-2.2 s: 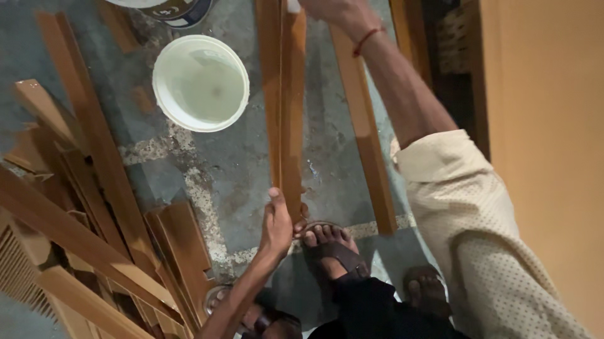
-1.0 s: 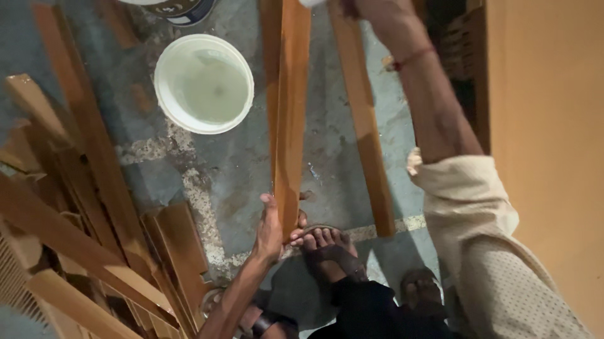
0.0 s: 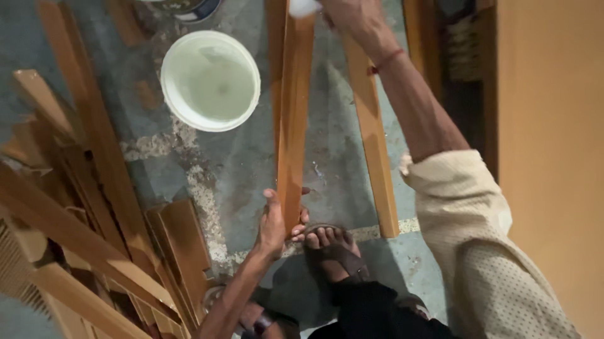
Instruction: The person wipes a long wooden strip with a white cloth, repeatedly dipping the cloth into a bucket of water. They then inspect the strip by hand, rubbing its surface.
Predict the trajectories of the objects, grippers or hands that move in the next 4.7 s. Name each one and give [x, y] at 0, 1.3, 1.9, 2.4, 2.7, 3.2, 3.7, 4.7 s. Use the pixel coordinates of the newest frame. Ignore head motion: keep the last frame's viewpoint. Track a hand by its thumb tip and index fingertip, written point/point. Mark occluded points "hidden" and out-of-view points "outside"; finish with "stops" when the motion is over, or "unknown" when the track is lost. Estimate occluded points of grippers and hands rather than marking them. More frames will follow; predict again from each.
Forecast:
white foam wiping cloth: [303, 8] [187, 85] [204, 45] [315, 56] [319, 50] [332, 45] [326, 111] [311, 80]
long brown wooden strip: [294, 108] [293, 77] [295, 87] [289, 65] [292, 52] [288, 65] [287, 68] [292, 65]
left hand: [264, 187]/[304, 190] [272, 187]/[296, 175] [283, 185]/[305, 184] [280, 178]/[295, 174] [280, 177]/[296, 173] [280, 181]/[292, 168] [279, 179]/[287, 162] [283, 180]/[290, 162]
right hand: outside/[330, 13] [202, 91]/[178, 83] [184, 39]/[195, 26] [309, 48]/[310, 54] [313, 49]/[316, 55] [324, 47]/[325, 50] [321, 109]/[320, 106] [306, 80]/[306, 82]

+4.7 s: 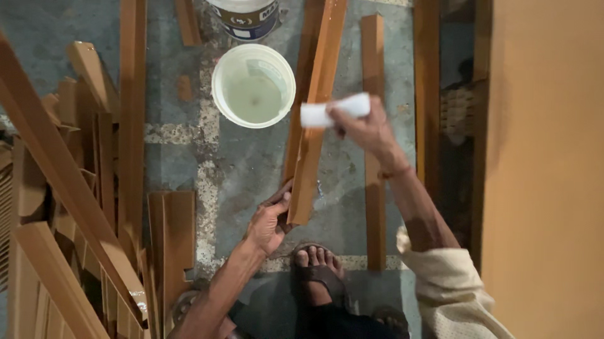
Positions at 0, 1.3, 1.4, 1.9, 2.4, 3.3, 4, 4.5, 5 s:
white foam wiping cloth: [335, 110] [374, 80] [363, 60] [348, 110] [376, 114] [382, 96] [372, 99] [345, 156] [348, 81]
long brown wooden strip: [318, 96] [326, 108] stops
left hand: [288, 193]/[296, 179] [299, 199]/[307, 199] [301, 199]/[307, 199] [303, 199]/[306, 194] [304, 202]/[306, 198] [300, 198]/[310, 199] [300, 199]/[308, 198] [299, 200]/[307, 198] [304, 198]/[307, 195]
right hand: [331, 109]/[329, 111] [363, 75]/[374, 70] [352, 56]/[360, 51] [341, 119]/[349, 113] [366, 113]/[368, 111] [375, 94]/[375, 90] [363, 103]/[367, 90] [350, 162]/[337, 149] [341, 87]/[346, 82]

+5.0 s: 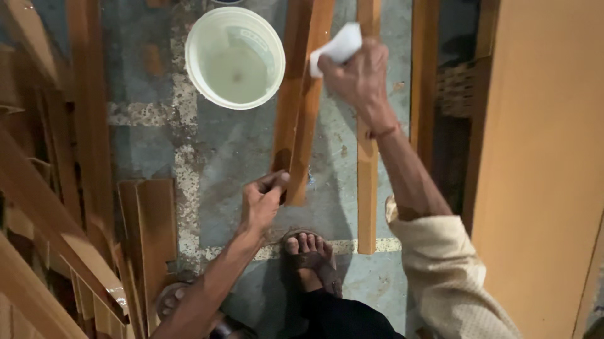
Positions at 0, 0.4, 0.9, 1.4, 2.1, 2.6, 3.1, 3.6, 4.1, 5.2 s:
white foam wiping cloth: [336, 50] [313, 191] [328, 100] [356, 63] [350, 74] [359, 121] [327, 136] [336, 71] [370, 65] [334, 17]
long brown wooden strip: [311, 80] [311, 74] [316, 73] [321, 64] [321, 63] [318, 64] [320, 60] [324, 53] [319, 45] [319, 24]
left hand: [285, 177]/[288, 174] [284, 171]/[292, 172] [292, 155]/[296, 155] [300, 145]/[305, 142] [300, 135]/[306, 134] [297, 134]/[305, 133] [298, 131]/[307, 132] [299, 133]/[306, 131] [293, 146]/[303, 145] [298, 136]/[304, 136]
right hand: [328, 56]/[334, 50] [316, 196]/[317, 188] [319, 114]/[327, 102] [345, 72]/[352, 62] [341, 80]/[347, 72] [352, 130]/[352, 123] [322, 149]/[326, 139] [329, 82]/[335, 82] [358, 73]/[362, 63] [329, 26]/[335, 17]

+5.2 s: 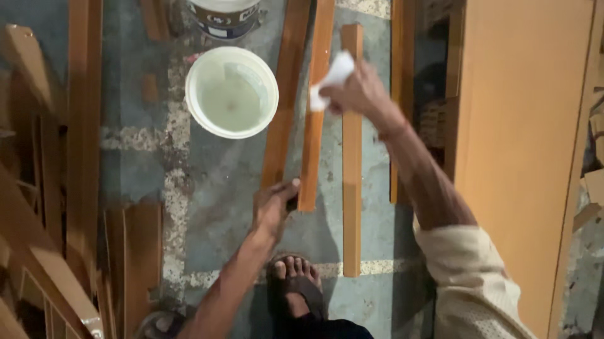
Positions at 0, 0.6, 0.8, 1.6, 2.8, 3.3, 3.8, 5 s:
white foam wiping cloth: [331, 81] [370, 60] [348, 61] [332, 221] [231, 87] [251, 46] [264, 92] [352, 156]
long brown wooden strip: [317, 85] [322, 95] [320, 98] [322, 114] [332, 70] [330, 82] [328, 82] [331, 104]
left hand: [295, 184]/[300, 184] [298, 183]/[303, 181] [299, 182]/[303, 180] [306, 176]/[310, 179] [316, 183]/[322, 174] [319, 182]/[326, 179] stops
right hand: [327, 88]/[332, 81] [361, 62]/[360, 60] [339, 66]/[347, 56] [340, 237]/[323, 211] [233, 96]/[226, 78] [255, 60]/[268, 68] [267, 91]/[276, 99] [345, 162]/[350, 155]

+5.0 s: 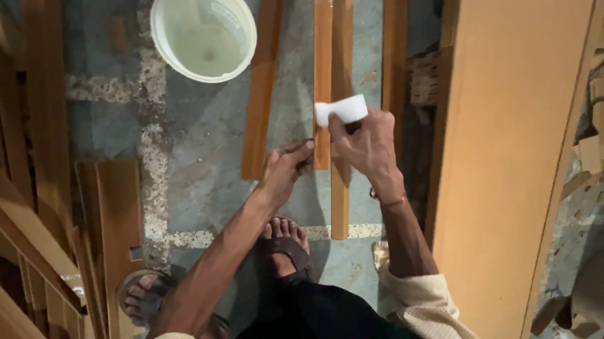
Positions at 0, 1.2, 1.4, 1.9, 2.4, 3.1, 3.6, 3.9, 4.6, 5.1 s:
white foam wiping cloth: [341, 110] [353, 132] [336, 152] [368, 98] [382, 121] [353, 84] [335, 59] [329, 118] [318, 135] [333, 103]
long brown wooden strip: [323, 57] [319, 63] [319, 65] [318, 67] [314, 66] [309, 70] stops
left hand: [310, 144]/[318, 143] [305, 140]/[312, 142] [304, 141]/[310, 142] [303, 161]/[307, 139] [297, 164]/[303, 147] [293, 171]/[300, 155] [293, 169]/[304, 148] [288, 169]/[300, 153] [282, 171]/[290, 160] [290, 164]/[296, 144]
right hand: [332, 116]/[339, 110] [344, 136]/[346, 128] [329, 159]/[330, 156] [359, 102]/[358, 90] [369, 126]/[370, 114] [347, 90]/[346, 82] [333, 66]/[336, 63] [330, 129]/[329, 123] [323, 146]/[313, 133] [328, 108]/[324, 97]

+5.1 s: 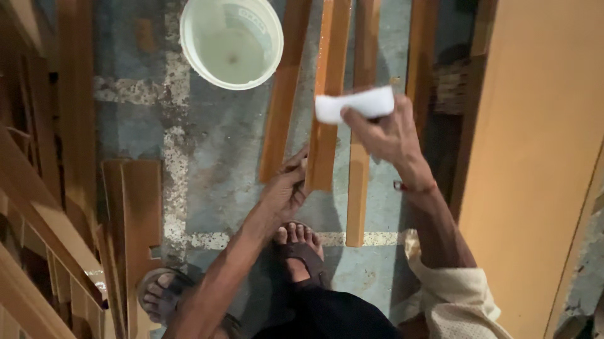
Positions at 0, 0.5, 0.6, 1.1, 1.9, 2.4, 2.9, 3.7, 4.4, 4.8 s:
white foam wiping cloth: [354, 105] [372, 139] [359, 116] [370, 127] [334, 164] [328, 127] [343, 121] [351, 161] [309, 149] [377, 125]
long brown wooden strip: [330, 68] [328, 70] [330, 66] [322, 69] [320, 65] [317, 70] [320, 68] [320, 69] [324, 69] [329, 71]
left hand: [307, 164]/[313, 142] [302, 153]/[315, 136] [302, 158]/[312, 140] [300, 163]/[305, 140] [296, 157]/[302, 137] [293, 149]/[303, 138] [292, 144]/[303, 131] [294, 145]/[303, 130] [301, 145]/[310, 133] [307, 147]/[313, 132]
right hand: [348, 110]/[345, 98] [361, 144]/[359, 128] [351, 121]/[350, 110] [366, 136]/[360, 122] [338, 170]/[325, 157] [329, 142]/[316, 128] [340, 125]/[337, 113] [336, 173]/[331, 155] [312, 161]/[293, 141] [370, 136]/[361, 121]

